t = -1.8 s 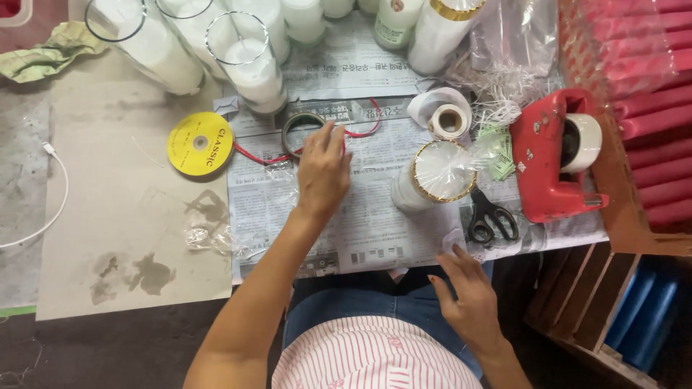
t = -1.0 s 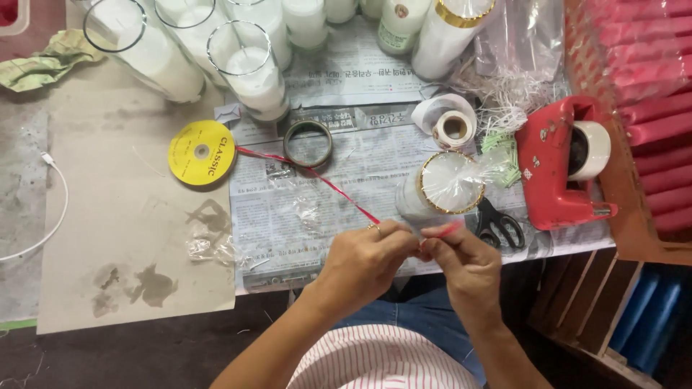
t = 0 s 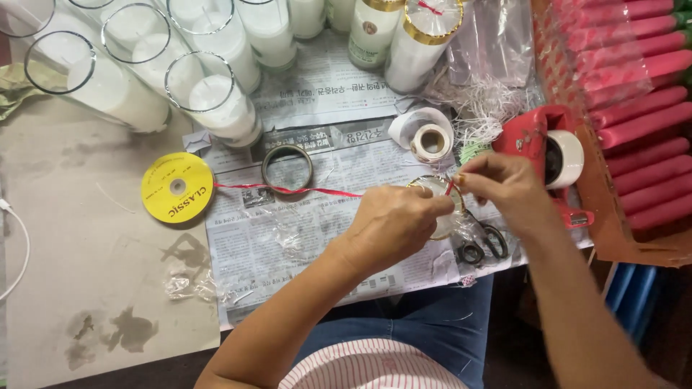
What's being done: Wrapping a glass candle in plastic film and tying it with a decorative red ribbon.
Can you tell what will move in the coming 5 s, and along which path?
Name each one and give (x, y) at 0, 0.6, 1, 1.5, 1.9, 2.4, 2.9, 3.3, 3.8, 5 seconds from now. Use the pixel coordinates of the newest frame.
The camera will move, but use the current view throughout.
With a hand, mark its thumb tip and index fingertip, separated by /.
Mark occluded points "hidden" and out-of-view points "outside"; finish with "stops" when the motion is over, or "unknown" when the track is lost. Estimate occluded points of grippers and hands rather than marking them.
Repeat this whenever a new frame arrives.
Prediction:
red ribbon: (330, 192) (313, 171) (316, 184) (321, 190) (282, 215) (283, 206) (281, 202) (279, 195) (294, 206) (267, 257)
black-handled scissors: (477, 238) (477, 238) (477, 238) (477, 238) (477, 238) (477, 238) (477, 238) (477, 238) (477, 238) (495, 270)
left hand: (430, 213)/(443, 213) (423, 168)/(425, 155) (425, 169)/(423, 166) (435, 203)/(430, 203) (427, 206)/(425, 185) (430, 193)/(434, 181) (429, 190)/(425, 199) (427, 197)/(427, 211) (425, 210)/(424, 218) (412, 189)/(419, 186)
right hand: (457, 182)/(457, 176) (440, 192)/(429, 191) (435, 188)/(431, 189) (446, 194)/(442, 186) (439, 188)/(434, 181) (440, 190)/(440, 179) (436, 165)/(430, 158) (430, 147)/(430, 148) (426, 146)/(428, 148) (495, 288)/(479, 259)

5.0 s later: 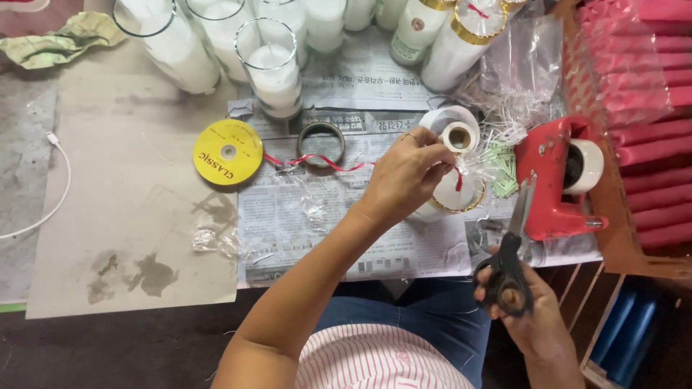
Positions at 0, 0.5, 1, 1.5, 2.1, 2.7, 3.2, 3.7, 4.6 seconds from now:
black-handled scissors: (510, 257) (461, 237) (458, 221) (530, 279) (518, 227) (506, 198) (509, 205) (520, 196) (477, 225)
left hand: (445, 167)/(452, 164) (438, 174)/(430, 176) (428, 172)/(425, 171) (459, 182)/(477, 149) (466, 164)/(473, 163) (463, 148)/(473, 159) (469, 149)/(475, 159) (495, 247)/(493, 257) (424, 300)/(432, 284)
right hand: (509, 275)/(495, 249) (475, 264)/(440, 237) (455, 250)/(443, 229) (518, 316)/(519, 268) (525, 272)/(520, 213) (520, 232)/(508, 182) (528, 237)/(515, 191) (533, 234)/(523, 197) (475, 240)/(478, 208)

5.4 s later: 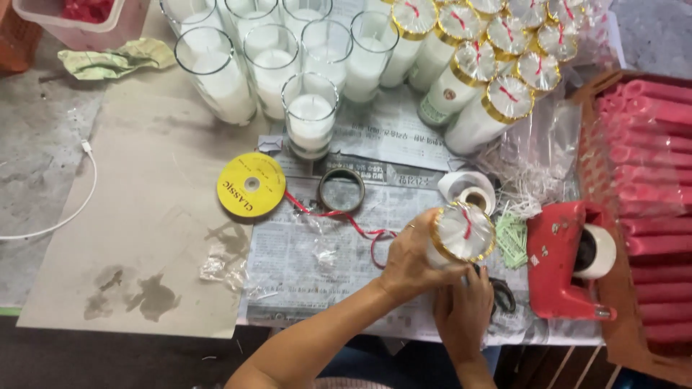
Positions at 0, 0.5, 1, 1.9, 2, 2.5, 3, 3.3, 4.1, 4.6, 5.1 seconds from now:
plastic-wrapped glass candle with gold rim: (456, 238) (427, 85) (426, 70) (402, 115) stops
left hand: (465, 267)/(438, 208) (443, 112)/(407, 65) (443, 92)/(402, 56) (451, 225)/(440, 178) (448, 278)/(454, 243) (417, 288)/(412, 251) (418, 288)/(408, 252) unknown

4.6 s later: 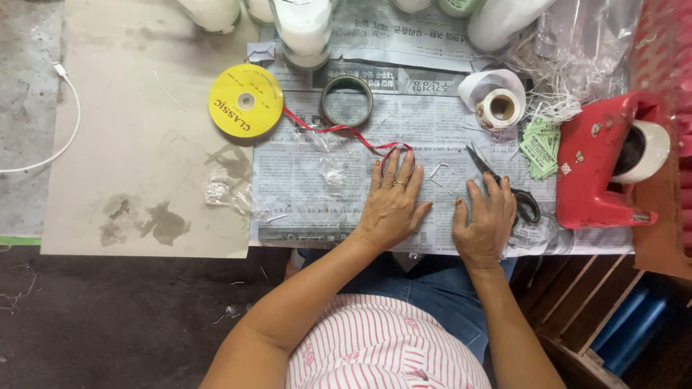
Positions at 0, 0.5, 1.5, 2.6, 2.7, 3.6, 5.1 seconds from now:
left hand: (433, 204)/(422, 166) (432, 204)/(421, 166) (426, 207)/(421, 171) (591, 324)/(626, 290) (600, 339)/(638, 306) (442, 209)/(426, 159) (429, 247)/(434, 214)
right hand: (462, 199)/(469, 182) (461, 199)/(469, 182) (460, 200)/(468, 183) (464, 198)/(472, 182) (465, 199)/(473, 182) (461, 199)/(469, 181) (509, 217)/(516, 190)

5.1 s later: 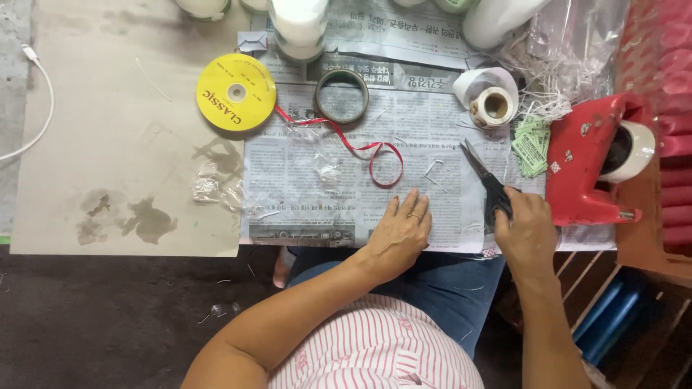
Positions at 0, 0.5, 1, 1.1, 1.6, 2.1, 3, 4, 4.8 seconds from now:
black-handled scissors: (491, 188) (499, 200) (487, 227) (489, 217) (494, 154) (486, 142) (481, 173) stops
white strip of label backing paper: (466, 85) (466, 85) (461, 106) (460, 107) (452, 113) (454, 110) (474, 193) hidden hidden
crumpled clear plastic scrap: (328, 173) (328, 173) (328, 173) (328, 173) (328, 173) (328, 173) (328, 173) (328, 173) (296, 153)
left hand: (423, 244)/(428, 212) (459, 94)/(456, 81) (467, 101)/(454, 104) (460, 108)/(448, 110) (446, 114)/(444, 117) (447, 115)/(444, 119) (465, 202)/(466, 204) (414, 260)/(412, 258) (306, 167)/(305, 168)
right hand: (501, 214)/(508, 188) (509, 227)/(510, 200) (490, 255)/(490, 227) (493, 242)/(487, 222) (504, 169)/(490, 157) (493, 160)/(484, 146) (489, 198)/(487, 181) (459, 246)/(465, 231) (452, 240)/(451, 225)

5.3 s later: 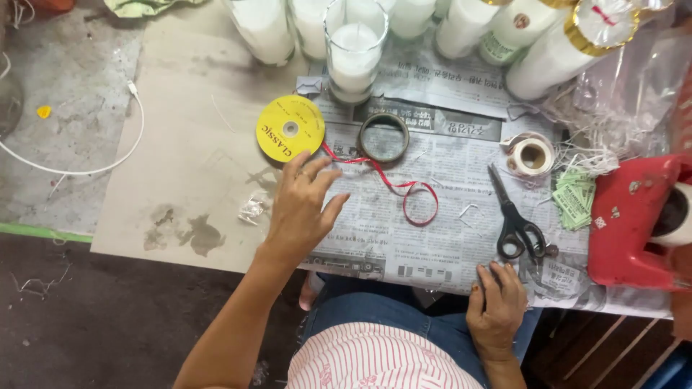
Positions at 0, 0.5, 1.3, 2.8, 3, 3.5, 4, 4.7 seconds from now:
red ribbon: (391, 187) (391, 187) (378, 192) (364, 194) stops
white candle in clear glass: (354, 51) (354, 51) (354, 51) (354, 49) (362, 61) (472, 187) (471, 192) (466, 191)
dark roll of clear tape: (383, 138) (383, 138) (357, 140) (364, 148) stops
crumpled clear plastic scrap: (304, 213) (271, 244) stops
left hand: (346, 193)/(339, 169) (375, 103)/(319, 66) (379, 203)/(380, 186) (386, 74)/(323, 45) (395, 90)/(343, 65) (482, 221)/(449, 165) (468, 232)/(433, 174) (464, 229)/(434, 175)
right hand: (481, 284)/(481, 268) (481, 285)/(481, 269) (478, 284)/(481, 267) (548, 330)/(546, 317) (569, 325)/(564, 312) (501, 247)/(537, 226) (492, 245)/(527, 213) (557, 256)/(556, 244)

